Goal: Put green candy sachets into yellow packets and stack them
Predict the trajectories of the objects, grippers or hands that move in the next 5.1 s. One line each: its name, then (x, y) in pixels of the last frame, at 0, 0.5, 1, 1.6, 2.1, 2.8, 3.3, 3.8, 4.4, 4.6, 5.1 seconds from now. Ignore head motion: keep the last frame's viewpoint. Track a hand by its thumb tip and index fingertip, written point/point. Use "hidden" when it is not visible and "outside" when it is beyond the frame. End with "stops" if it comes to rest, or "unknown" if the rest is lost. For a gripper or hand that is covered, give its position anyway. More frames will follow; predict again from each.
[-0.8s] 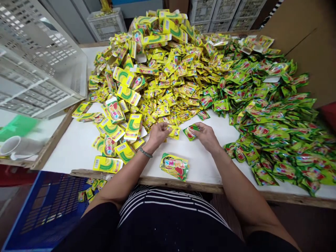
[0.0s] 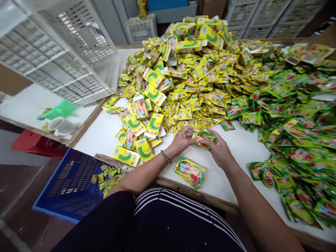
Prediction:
yellow candy box: (154, 125) (157, 122) (186, 130) (190, 133) (194, 137) (193, 135) (191, 141) (191, 142) (192, 138) stops
green candy sachet: (204, 139) (206, 140) (212, 130) (212, 132) (212, 131) (215, 130) (210, 132) (207, 135) hidden hidden hidden
left hand: (206, 142)/(194, 133) (163, 124)/(156, 106) (183, 143)/(183, 125) (191, 142)/(188, 129) (195, 148)/(194, 130) (196, 141)/(196, 130) (198, 136)/(197, 135) (200, 146)/(200, 139) (199, 139)/(196, 131) (198, 136)/(194, 127) (196, 135)/(194, 126)
right hand: (201, 136)/(203, 131) (203, 137)/(205, 135) (205, 128)/(211, 122) (207, 128)/(210, 126) (206, 129)/(210, 128) (209, 128)/(217, 127) (204, 132)/(210, 130) (202, 130)/(210, 129) (201, 130)/(197, 133) (198, 131)/(194, 135) (197, 133)/(196, 130)

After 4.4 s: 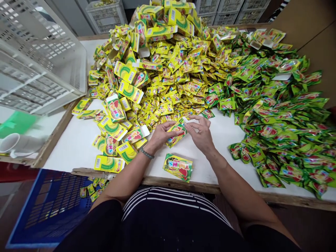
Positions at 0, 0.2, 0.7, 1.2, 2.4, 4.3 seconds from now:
yellow candy box: (176, 134) (174, 135) (174, 134) (175, 137) (181, 169) (177, 168)
green candy sachet: hidden hidden hidden (236, 150) (234, 149) (170, 137)
left hand: (182, 135)/(179, 126) (181, 132)/(176, 123) (179, 131)/(176, 122) (181, 131)/(173, 123) (186, 161)/(187, 150) (172, 139)/(172, 128)
right hand: (183, 125)/(181, 129) (180, 127)/(177, 130) (180, 129)/(179, 126) (181, 127)/(180, 126) (233, 145)/(240, 140) unknown

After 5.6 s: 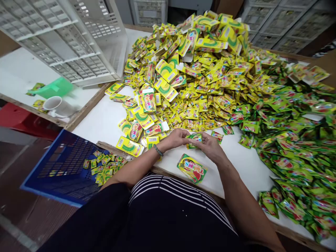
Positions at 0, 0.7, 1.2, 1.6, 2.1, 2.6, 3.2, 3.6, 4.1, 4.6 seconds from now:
yellow candy box: (156, 130) (158, 131) (192, 130) (190, 134) (190, 133) (190, 135) (189, 134) (190, 130) (188, 133) (189, 136)
green candy sachet: (195, 139) (209, 136) (219, 133) (211, 129) (210, 128) (202, 128) hidden hidden hidden hidden
left hand: (197, 142)/(189, 142) (153, 151)/(166, 147) (195, 135)/(191, 135) (195, 136)/(191, 134) (194, 134)/(191, 132) (197, 140)/(197, 133) (196, 138)/(195, 132) (193, 127)/(189, 118) (194, 131)/(189, 122) (195, 132)/(189, 125)

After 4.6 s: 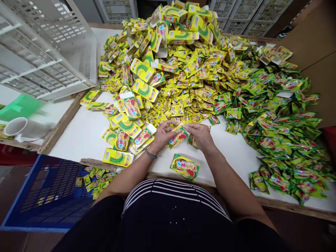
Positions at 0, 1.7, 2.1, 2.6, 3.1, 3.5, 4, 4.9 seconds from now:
yellow candy box: (177, 136) (182, 155) stops
yellow candy box: (130, 106) (130, 106) (130, 106) (130, 106) (130, 105) (175, 129) (183, 138) (181, 136)
green candy sachet: hidden (197, 128) (187, 132) (185, 136) (188, 133) (198, 125) (193, 132) hidden
left hand: (182, 132)/(176, 125) (177, 125)/(177, 120) (186, 124)/(180, 129) (183, 136)/(179, 133) (128, 129)/(139, 124) (172, 131)/(172, 129) (185, 134)/(184, 136) (188, 137)/(186, 133)
right hand: (182, 127)/(182, 126) (193, 126)/(193, 125) (187, 130)/(188, 129) (185, 136)/(186, 133) (188, 132)/(190, 129) (199, 125)/(200, 122) (192, 131)/(190, 127) (189, 131)/(188, 119)

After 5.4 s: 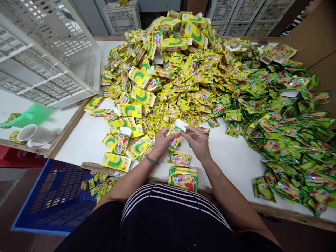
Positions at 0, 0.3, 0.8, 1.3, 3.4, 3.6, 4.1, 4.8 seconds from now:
yellow candy box: (176, 134) (178, 137) (177, 142) (177, 143) (186, 159) stops
yellow candy box: (139, 148) (139, 148) (139, 148) (139, 148) (167, 137) (165, 137) (173, 133) (170, 138)
green candy sachet: (204, 132) (204, 132) (204, 132) (204, 132) (183, 129) (183, 129) (192, 126) (182, 129)
left hand: (180, 133)/(177, 128) (182, 136)/(179, 126) (181, 137)/(173, 128) (181, 136)/(177, 130) (162, 135)/(158, 125) (161, 135)/(169, 131) (175, 136)/(173, 129) (175, 137)/(173, 130)
right hand: (184, 133)/(184, 128) (183, 133)/(182, 128) (181, 135)/(181, 135) (184, 136)/(181, 137) (185, 127)/(190, 128) (184, 130)/(186, 123) (191, 125)/(192, 127) (183, 124)/(189, 125)

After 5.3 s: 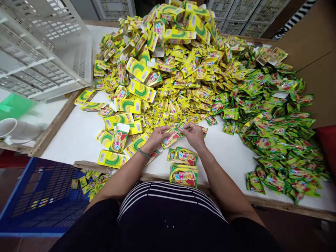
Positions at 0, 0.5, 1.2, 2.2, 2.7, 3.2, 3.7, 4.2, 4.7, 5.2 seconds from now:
yellow candy box: (171, 137) (170, 135) (175, 138) (173, 133) (171, 128) (175, 134) (174, 134) (172, 130) (173, 134) (177, 136)
small yellow sachet: hidden (187, 128) (180, 128) hidden hidden hidden hidden hidden hidden hidden
left hand: (176, 134)/(174, 131) (172, 133)/(170, 129) (180, 139)/(178, 132) (177, 133)/(174, 126) (174, 125)/(169, 117) (177, 130)/(174, 124) (176, 129)/(169, 123) unknown
right hand: (181, 126)/(184, 130) (188, 125)/(190, 125) (181, 131)/(180, 125) (183, 127)/(181, 125) (179, 129)/(180, 123) (178, 130)/(177, 120) (174, 134)/(174, 125) (178, 129)/(180, 126) (180, 130)/(178, 125) (182, 128)/(180, 128)

